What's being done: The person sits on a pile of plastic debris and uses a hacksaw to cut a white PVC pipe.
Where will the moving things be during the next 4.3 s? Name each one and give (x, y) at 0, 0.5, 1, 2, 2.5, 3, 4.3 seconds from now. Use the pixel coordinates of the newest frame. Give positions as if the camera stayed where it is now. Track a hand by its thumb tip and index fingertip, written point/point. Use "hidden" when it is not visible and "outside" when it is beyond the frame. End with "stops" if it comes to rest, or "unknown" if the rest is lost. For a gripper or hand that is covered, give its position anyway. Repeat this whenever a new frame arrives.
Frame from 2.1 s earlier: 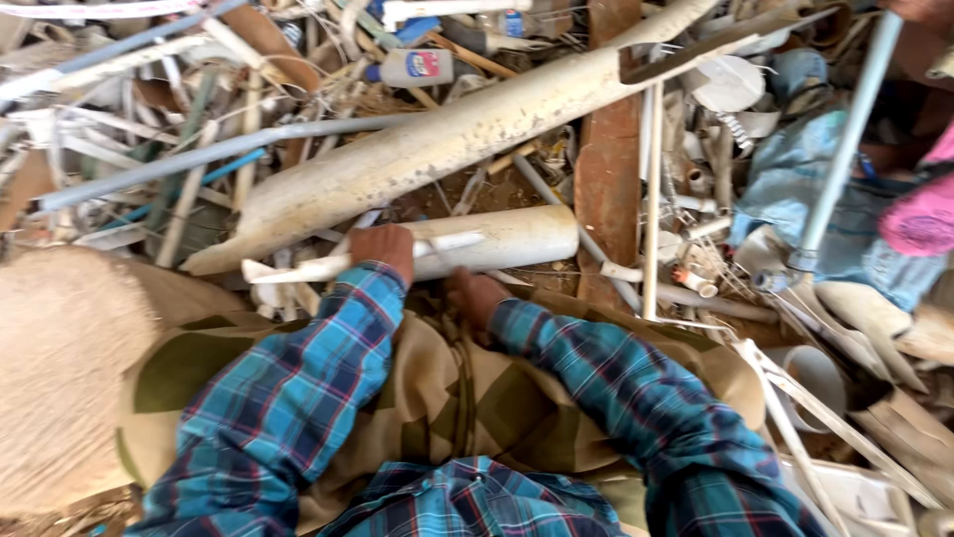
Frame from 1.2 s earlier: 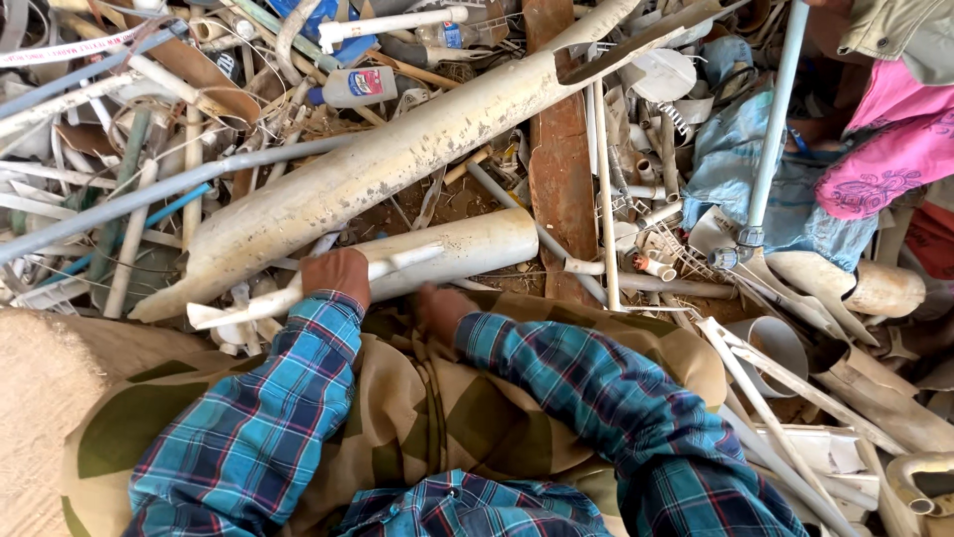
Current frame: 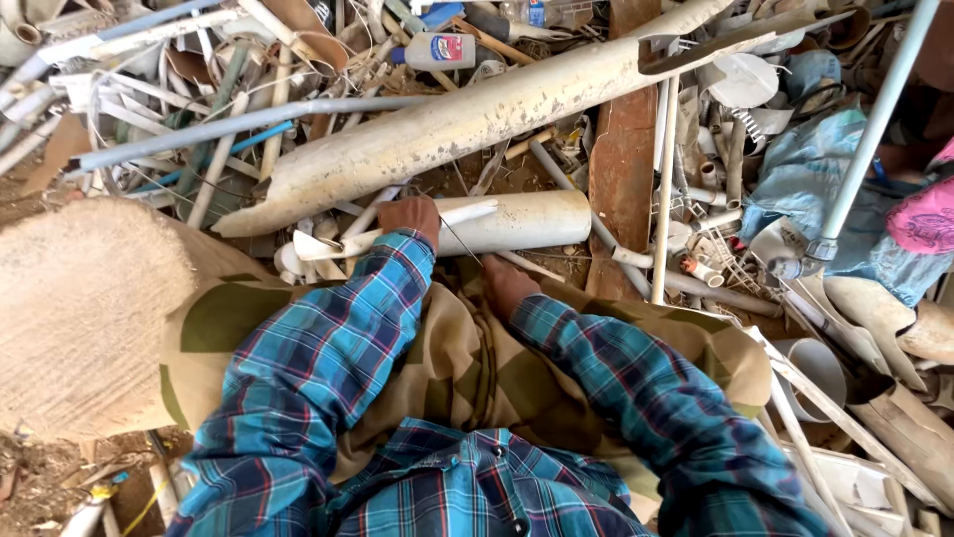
thin hacksaw blade: (455, 236) (477, 208) (459, 240) (487, 228) (501, 223) (453, 231) (460, 256)
right hand: (489, 282)/(492, 273) (502, 271)/(507, 257) (495, 268)/(498, 252) (482, 271)/(483, 255) (506, 267)/(514, 255) (491, 282)/(488, 262) (488, 282)/(491, 275)

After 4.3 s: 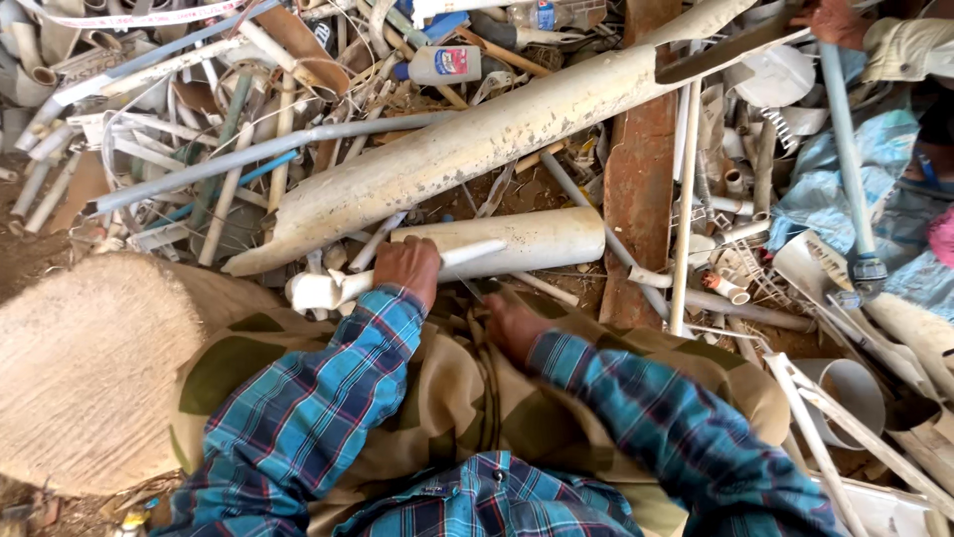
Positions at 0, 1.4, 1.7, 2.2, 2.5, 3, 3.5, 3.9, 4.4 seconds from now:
narrow white PVC pipe: (400, 272) (395, 267) (394, 270) (392, 272) (397, 271) (419, 265) (426, 244) (423, 250) (411, 264)
thin hacksaw blade: (468, 286) hidden (476, 276) (497, 256) (510, 243) (488, 248) (485, 244) (479, 236) (491, 237)
left hand: (421, 264)/(420, 257) (415, 255)/(415, 247) (417, 255)/(416, 243) (412, 257)/(413, 247) (414, 260)/(413, 249) (447, 254)/(446, 256) (431, 251)/(429, 250) (444, 243)/(437, 236) (424, 253)/(420, 243)
right hand: (498, 313)/(501, 304) (511, 297)/(511, 288) (502, 299)/(500, 287) (507, 287)/(510, 278) (514, 281)/(518, 273) (511, 304)/(514, 287) (500, 291)/(505, 275) (502, 288)/(504, 272) (515, 285)/(526, 274)

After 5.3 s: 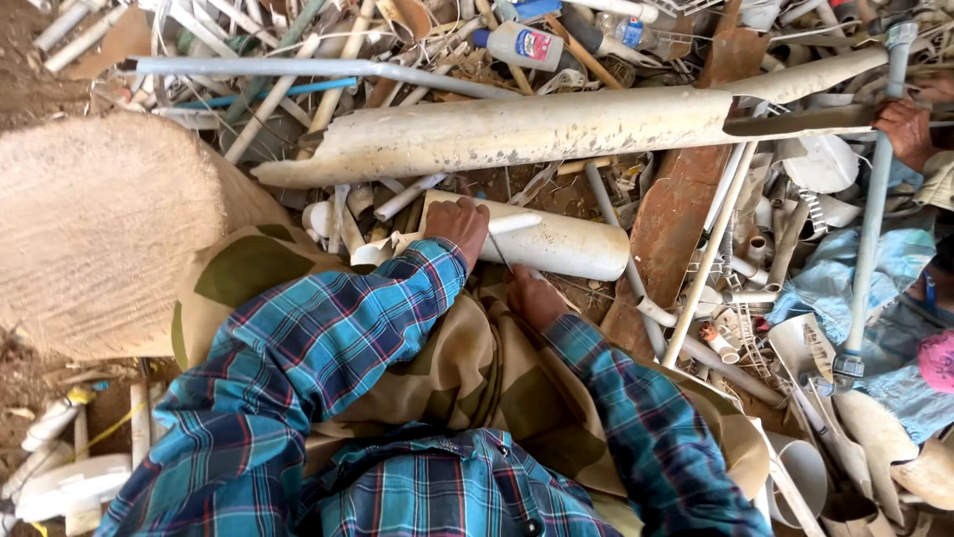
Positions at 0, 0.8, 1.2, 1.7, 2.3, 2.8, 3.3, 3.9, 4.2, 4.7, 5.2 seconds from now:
narrow white PVC pipe: (450, 237) (442, 229) (442, 228) (438, 232) (439, 229) (439, 235) (438, 223) (476, 216) (500, 213) (541, 111) (490, 158)
thin hacksaw blade: (493, 240) (533, 226) (535, 223) (486, 236) (536, 234) (484, 238) (500, 220) (549, 206) (496, 200) (622, 163) (575, 191)
left hand: (466, 236)/(470, 216) (463, 230)/(462, 228) (464, 229)/(462, 227) (460, 235)/(455, 235) (460, 239)/(458, 234) (452, 239)/(454, 237) (449, 226)/(445, 224) (486, 229)/(467, 225) (501, 220)/(484, 216) (529, 184)/(531, 162) (523, 169)/(512, 157)
right hand: (519, 286)/(521, 274) (533, 276)/(544, 266) (536, 278)/(549, 267) (519, 284)/(518, 275) (550, 270)/(553, 264) (507, 289)/(514, 271) (517, 276)/(517, 267) (535, 270)/(548, 254) (513, 277)/(528, 261) (599, 219)/(588, 216) (508, 255)/(520, 243)

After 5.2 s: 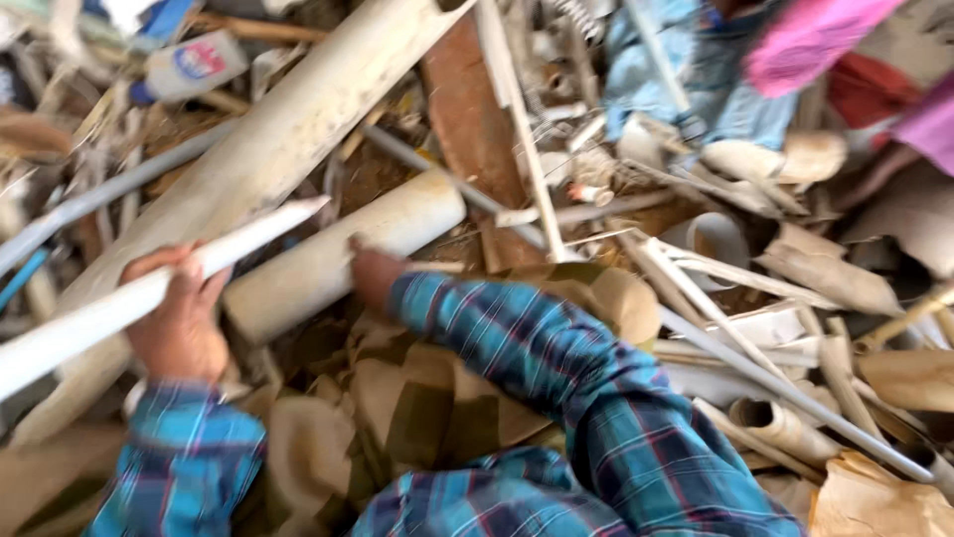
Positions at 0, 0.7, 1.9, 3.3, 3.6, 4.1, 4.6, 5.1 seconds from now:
narrow white PVC pipe: (149, 292) (109, 322) (208, 290) (195, 298) (192, 318) (195, 344) (190, 345) (203, 307)
thin hacksaw blade: (331, 201) (238, 257) (281, 220) (296, 216) (290, 214) (251, 249) (267, 213) (287, 241)
left hand: (198, 271)/(180, 266) (172, 275)/(159, 271) (249, 262)/(235, 262) (243, 260)/(232, 263) (241, 271)/(231, 274) (239, 278)/(228, 285) (237, 283)/(227, 291) (279, 289)/(265, 286)
right hand: (322, 307)/(327, 285) (314, 314)/(306, 297) (327, 290)/(321, 279) (341, 280)/(336, 266) (335, 281)/(332, 267) (314, 313)/(309, 298) (312, 287)/(308, 272) (338, 297)/(338, 283)

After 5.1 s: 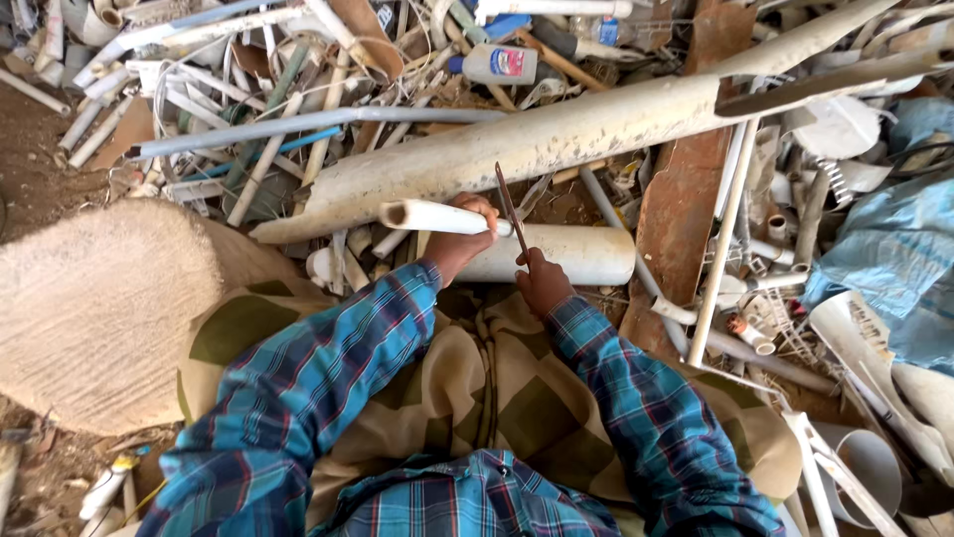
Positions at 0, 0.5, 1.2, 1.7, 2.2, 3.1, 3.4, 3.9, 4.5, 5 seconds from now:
narrow white PVC pipe: (444, 219) (441, 203) (456, 203) (459, 205) (463, 203) (447, 196) (453, 194) (450, 203) (440, 195) (443, 199)
thin hacksaw blade: (511, 210) (485, 210) (497, 200) (535, 240) (504, 219) (503, 235) (508, 233) (499, 236) (505, 219) (519, 227)
left hand: (497, 239)/(492, 231) (471, 197)/(467, 194) (484, 200)/(475, 202) (488, 200)/(480, 202) (486, 214)/(482, 204) (472, 198)/(463, 191) (471, 202)/(465, 192) (474, 205)/(467, 195) (467, 203)/(461, 194) (468, 201)/(461, 194)
right hand: (519, 273)/(523, 264) (494, 284)/(498, 271) (492, 278)/(501, 263) (502, 290)/(514, 281) (502, 284)/(504, 273) (503, 302)/(510, 291) (506, 292)/(512, 280) (505, 291)/(514, 281) (505, 286)/(512, 279) (509, 281)/(520, 276)

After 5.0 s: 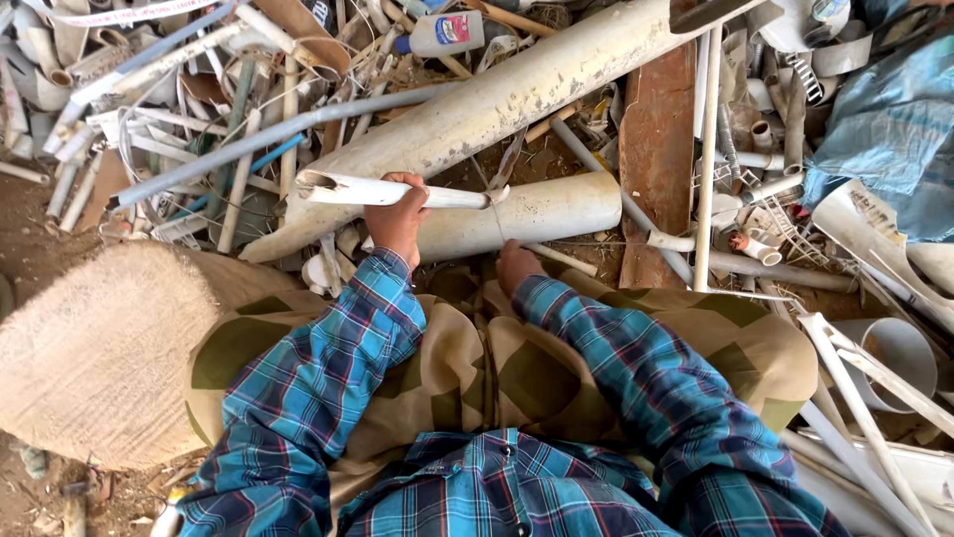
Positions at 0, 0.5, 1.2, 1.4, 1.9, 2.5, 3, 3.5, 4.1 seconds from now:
thin hacksaw blade: (490, 201) (464, 212) (487, 206) (449, 192) (486, 200) (491, 206) (464, 206) (479, 211) (489, 208)

